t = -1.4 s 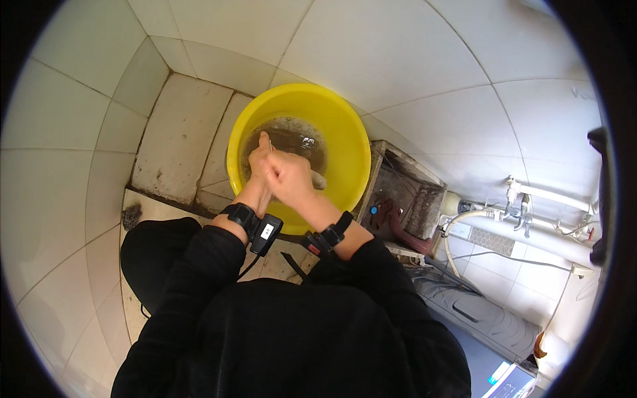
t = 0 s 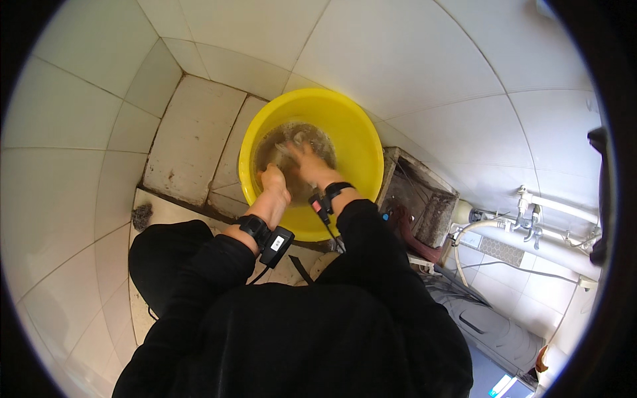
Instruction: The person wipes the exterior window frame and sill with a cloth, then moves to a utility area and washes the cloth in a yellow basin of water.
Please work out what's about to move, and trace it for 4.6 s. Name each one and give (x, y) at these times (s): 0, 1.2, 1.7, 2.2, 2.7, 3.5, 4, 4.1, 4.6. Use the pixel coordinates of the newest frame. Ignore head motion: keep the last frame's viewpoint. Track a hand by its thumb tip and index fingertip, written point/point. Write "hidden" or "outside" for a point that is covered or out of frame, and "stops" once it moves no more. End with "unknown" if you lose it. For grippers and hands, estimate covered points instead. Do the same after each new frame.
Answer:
wet gray cloth: (287, 159) (304, 185) (301, 163) (298, 166) (297, 169) (299, 166) (303, 176) (293, 172) (305, 178)
left hand: (272, 163)/(268, 170) (288, 152)/(297, 161) (274, 152)/(268, 162) (276, 146)/(282, 149) (282, 143)/(293, 150) (282, 149)/(270, 158) (294, 146)/(299, 151) (291, 145)/(297, 151) (298, 152)/(305, 157)
right hand: (299, 166)/(297, 146) (295, 159)/(299, 167) (324, 145)/(328, 145) (292, 166)/(290, 163) (294, 164)/(300, 172) (296, 167)/(288, 161) (297, 155)/(299, 161) (293, 160)/(297, 168) (299, 153)/(308, 158)

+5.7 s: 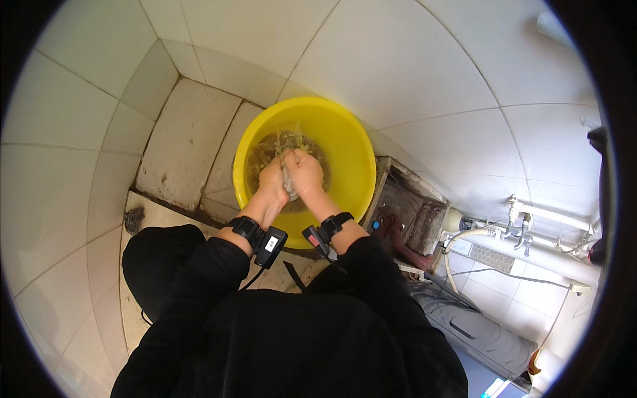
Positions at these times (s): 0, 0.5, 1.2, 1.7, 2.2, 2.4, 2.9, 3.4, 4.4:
wet gray cloth: (289, 179) (276, 174) (278, 174) (292, 187) (295, 178) (287, 163) (285, 183) (279, 175) (281, 166)
left hand: (274, 151)/(286, 155) (271, 150)/(284, 160) (266, 157)/(267, 162) (278, 158)/(289, 163) (275, 153)/(277, 160) (265, 157)/(254, 162) (270, 153)/(279, 158) (277, 154)/(288, 160) (266, 156)/(264, 162)
right hand: (284, 153)/(285, 163) (278, 162)/(282, 172) (275, 165)/(270, 158) (288, 160)/(292, 161) (303, 160)/(308, 160) (297, 174)/(306, 161) (276, 182)/(277, 182) (282, 169)/(286, 179) (281, 173)/(278, 170)

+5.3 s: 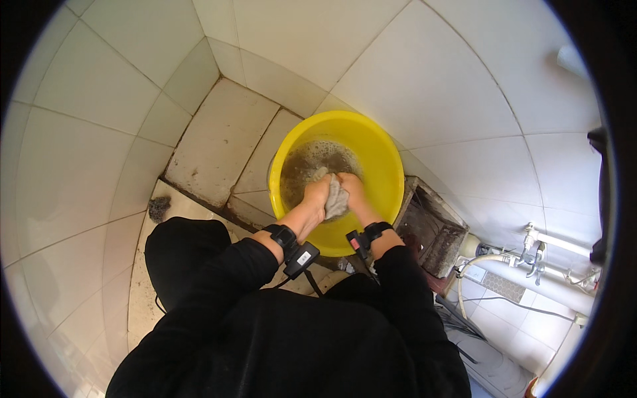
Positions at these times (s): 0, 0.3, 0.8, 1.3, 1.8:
wet gray cloth: (335, 196) (323, 176) (316, 177) (323, 192) (313, 176)
left hand: (325, 173)/(323, 175) (306, 176)/(293, 179) (304, 155)/(319, 161) (303, 163)/(316, 174) (303, 163)/(301, 169)
right hand: (331, 173)/(335, 184) (325, 173)/(331, 169) (313, 170)/(316, 167) (316, 174)/(323, 177) (314, 173)/(311, 165)

